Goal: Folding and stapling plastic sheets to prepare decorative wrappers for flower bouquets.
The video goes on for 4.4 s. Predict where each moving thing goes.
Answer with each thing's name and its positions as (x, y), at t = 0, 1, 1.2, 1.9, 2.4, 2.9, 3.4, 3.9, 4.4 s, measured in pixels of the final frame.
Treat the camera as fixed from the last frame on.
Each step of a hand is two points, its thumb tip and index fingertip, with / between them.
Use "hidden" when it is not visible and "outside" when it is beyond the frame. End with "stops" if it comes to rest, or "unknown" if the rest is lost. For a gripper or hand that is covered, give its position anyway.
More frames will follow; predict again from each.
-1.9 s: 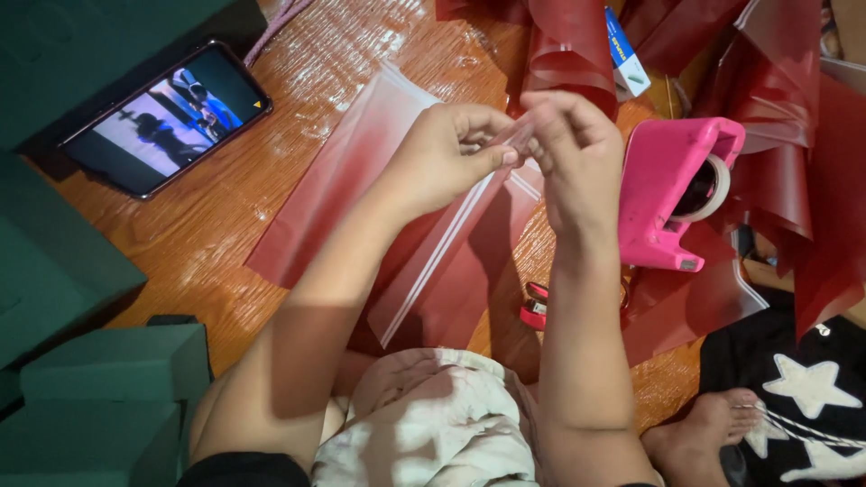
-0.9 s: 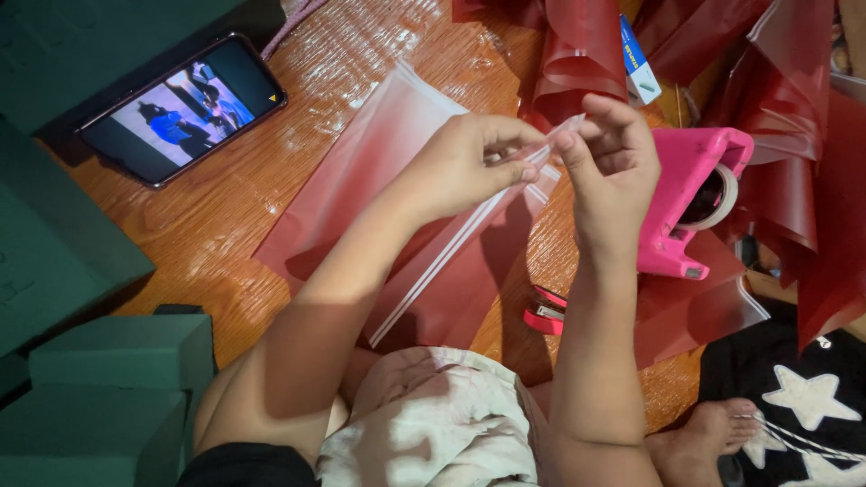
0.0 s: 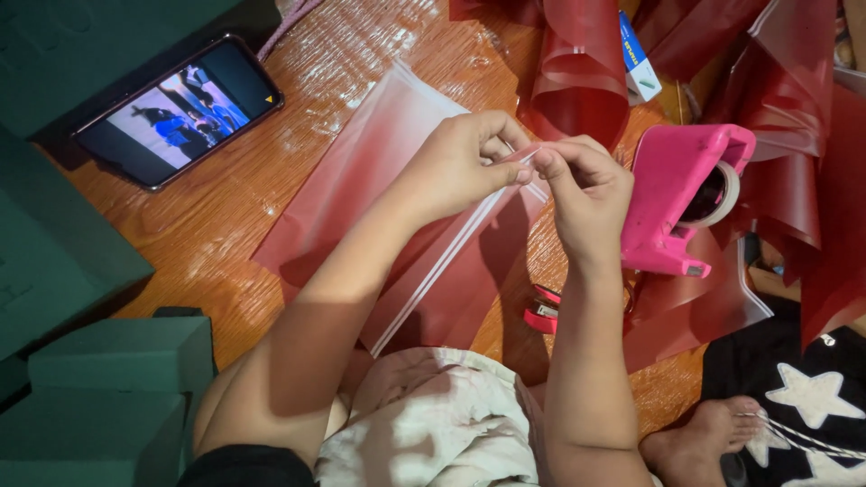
red translucent plastic sheet: (413, 271) (402, 271) (403, 270) (396, 262) (389, 267) (347, 247) (334, 248) (318, 243) (456, 219)
small red stapler: (544, 311) (544, 311) (544, 311) (544, 311) (559, 286) (553, 263) (539, 262) (521, 264) (514, 328)
left hand: (523, 175)/(528, 157) (505, 186)/(508, 179) (504, 188)/(507, 183) (498, 185)/(501, 174) (513, 203)/(505, 157) (518, 280)/(523, 225) (517, 277)/(521, 221) (501, 282)/(509, 242) (432, 96)/(418, 65)
right hand: (535, 151)/(535, 149) (547, 150)/(535, 143) (515, 160)/(519, 151) (555, 183)/(559, 150) (535, 306)/(564, 270) (580, 245)/(540, 249) (562, 247)/(538, 250) (542, 250)/(524, 251) (522, 316)/(522, 256)

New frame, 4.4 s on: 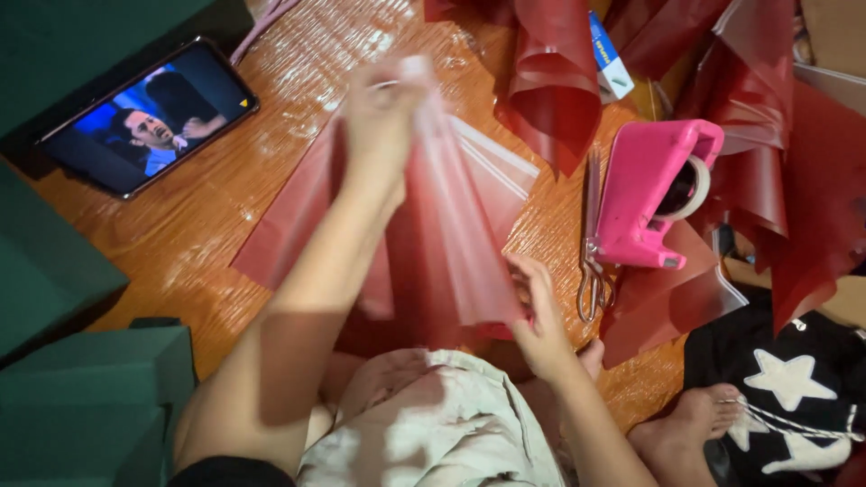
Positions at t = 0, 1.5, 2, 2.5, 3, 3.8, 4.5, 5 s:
red translucent plastic sheet: (440, 223) (558, 104) (544, 126) stops
red translucent plastic sheet: (309, 203) (408, 212) (407, 210) (400, 216) (396, 212) (403, 218) (398, 212) (412, 223)
small red stapler: (501, 329) (531, 339) stops
left hand: (413, 102)/(397, 72) (385, 136)/(375, 117) (345, 159)/(325, 141) (334, 159)/(317, 142) (367, 138)/(371, 133) (395, 162)/(399, 130) (392, 162)/(344, 154) (398, 169)/(406, 149)
right hand: (509, 316)/(507, 258) (599, 58)/(658, 57) (486, 246)/(511, 230) (461, 223)/(476, 203) (426, 195)/(439, 170) (429, 196)/(439, 172) (430, 214)/(447, 183) (440, 202)/(441, 191)

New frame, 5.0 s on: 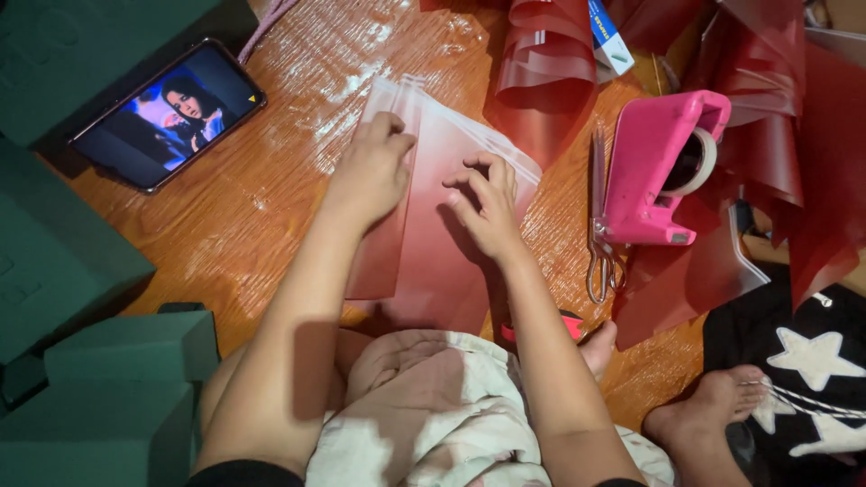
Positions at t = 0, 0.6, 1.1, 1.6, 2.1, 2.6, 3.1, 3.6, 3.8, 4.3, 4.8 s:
red translucent plastic sheet: (419, 216) (414, 220) (412, 217) (412, 220) (412, 221) (421, 224) (423, 222) (425, 223) (416, 224) (403, 228) (403, 229)
left hand: (403, 164)/(410, 145) (405, 148)/(396, 103) (405, 139)/(384, 92) (403, 143)/(384, 89) (405, 144)/(387, 90) (404, 146)/(381, 85) (406, 150)/(382, 87) (410, 150)/(381, 87) (408, 149)/(383, 84) (387, 136)/(382, 89) (388, 132)/(382, 104)
right hand: (445, 194)/(446, 183) (435, 211)/(447, 183) (435, 214)/(449, 182) (436, 216)/(448, 185) (434, 215)/(449, 187) (494, 196)/(512, 168) (495, 196)/(517, 176) (508, 180)/(518, 186) (473, 223)/(483, 222) (424, 244)/(439, 220) (426, 245)/(434, 222)

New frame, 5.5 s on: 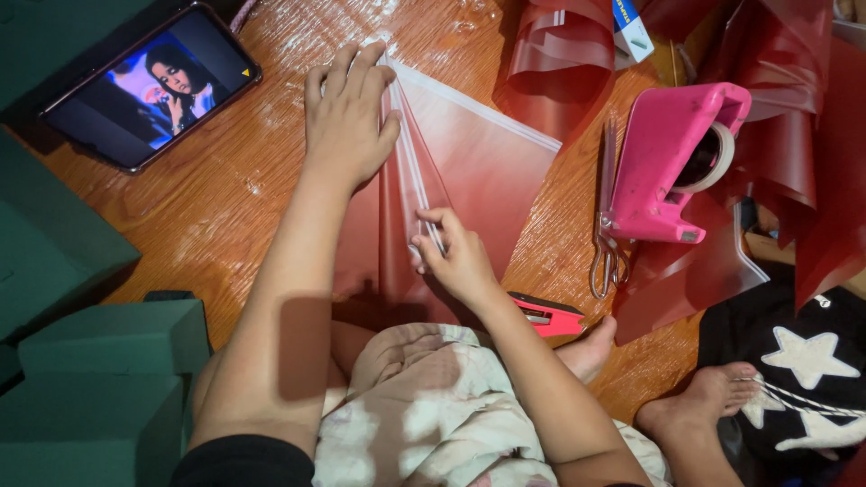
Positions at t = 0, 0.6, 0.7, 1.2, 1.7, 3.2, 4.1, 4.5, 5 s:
red translucent plastic sheet: (401, 214) (403, 215) (401, 214) (401, 216) (398, 209) (425, 204) (451, 230) (436, 233) (436, 236)
left hand: (392, 113)/(387, 79) (398, 124)/(388, 79) (398, 127)/(388, 80) (398, 127)/(388, 80) (398, 124)/(389, 76) (473, 89)/(477, 73) (516, 147)/(528, 133) (514, 157)/(524, 139) (518, 160)/(531, 136)
right hand: (418, 241)/(420, 218) (427, 246)/(423, 229) (424, 249)/(423, 236) (423, 243)/(429, 241) (426, 232)/(414, 190) (423, 233)/(429, 217) (544, 89)/(543, 87) (543, 88)/(542, 89) (550, 75)/(550, 79)

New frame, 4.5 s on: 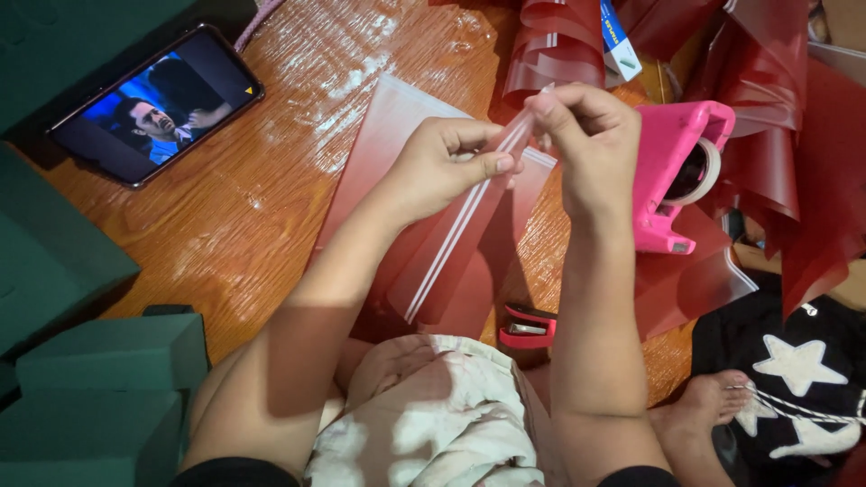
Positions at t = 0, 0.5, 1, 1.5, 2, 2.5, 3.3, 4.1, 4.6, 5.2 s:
red translucent plastic sheet: (433, 243) (434, 247) (431, 245) (427, 249) (422, 248) (423, 251) (424, 248) (407, 241) (398, 230) (345, 268)
small red stapler: (528, 329) (528, 329) (528, 329) (528, 329) (528, 329) (528, 329) (528, 329) (528, 329) (557, 292) (531, 220)
left hand: (508, 170)/(518, 153) (512, 173)/(525, 150) (501, 161)/(514, 132) (497, 153)/(480, 114) (495, 159)/(494, 151) (501, 162)/(499, 152) (497, 154)/(501, 141) (467, 130)/(468, 119) (468, 113)/(438, 68) (511, 237)/(499, 188)
right hand: (536, 104)/(535, 105) (542, 92)/(543, 96) (526, 107)/(505, 109) (501, 133)/(502, 128) (503, 130)/(499, 128) (501, 128)/(504, 125) (492, 127)/(497, 119) (537, 242)/(551, 209) (575, 326)/(565, 256) (562, 203)/(547, 209)

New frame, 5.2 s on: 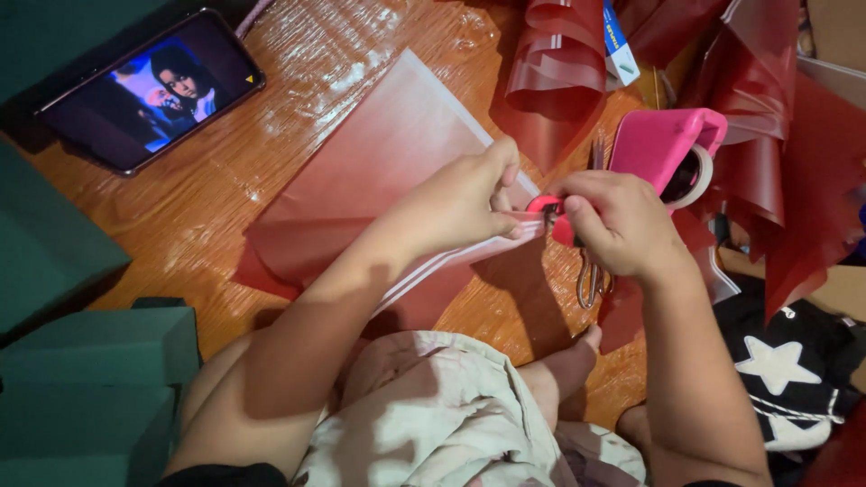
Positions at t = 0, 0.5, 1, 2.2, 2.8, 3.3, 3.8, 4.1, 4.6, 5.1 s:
red translucent plastic sheet: (345, 257) (336, 252) (388, 268) (532, 211) (583, 200) (549, 116) stops
red translucent plastic sheet: (386, 162) (386, 162) (386, 162) (386, 162) (410, 196) (417, 182) (406, 180) (407, 181) (406, 181) (422, 197)
small red stapler: (552, 216) (528, 223) (524, 266) (575, 296) stops
left hand: (518, 233)/(508, 183) (512, 236)/(505, 191) (500, 190)/(503, 181) (417, 103)/(405, 67) (340, 115)/(331, 103) (337, 103)/(340, 93) (355, 125)/(347, 114) (356, 117)/(345, 117) (366, 95)/(347, 91) (400, 134)/(413, 130)
right hand: (571, 201)/(554, 207) (545, 213)/(544, 214) (548, 263)/(535, 254) (559, 247)/(560, 229) (618, 228)/(612, 221) (636, 58)/(672, 38) (445, 187)/(455, 167) (444, 182)/(456, 161) (447, 182)/(456, 159) (446, 190)/(449, 167)

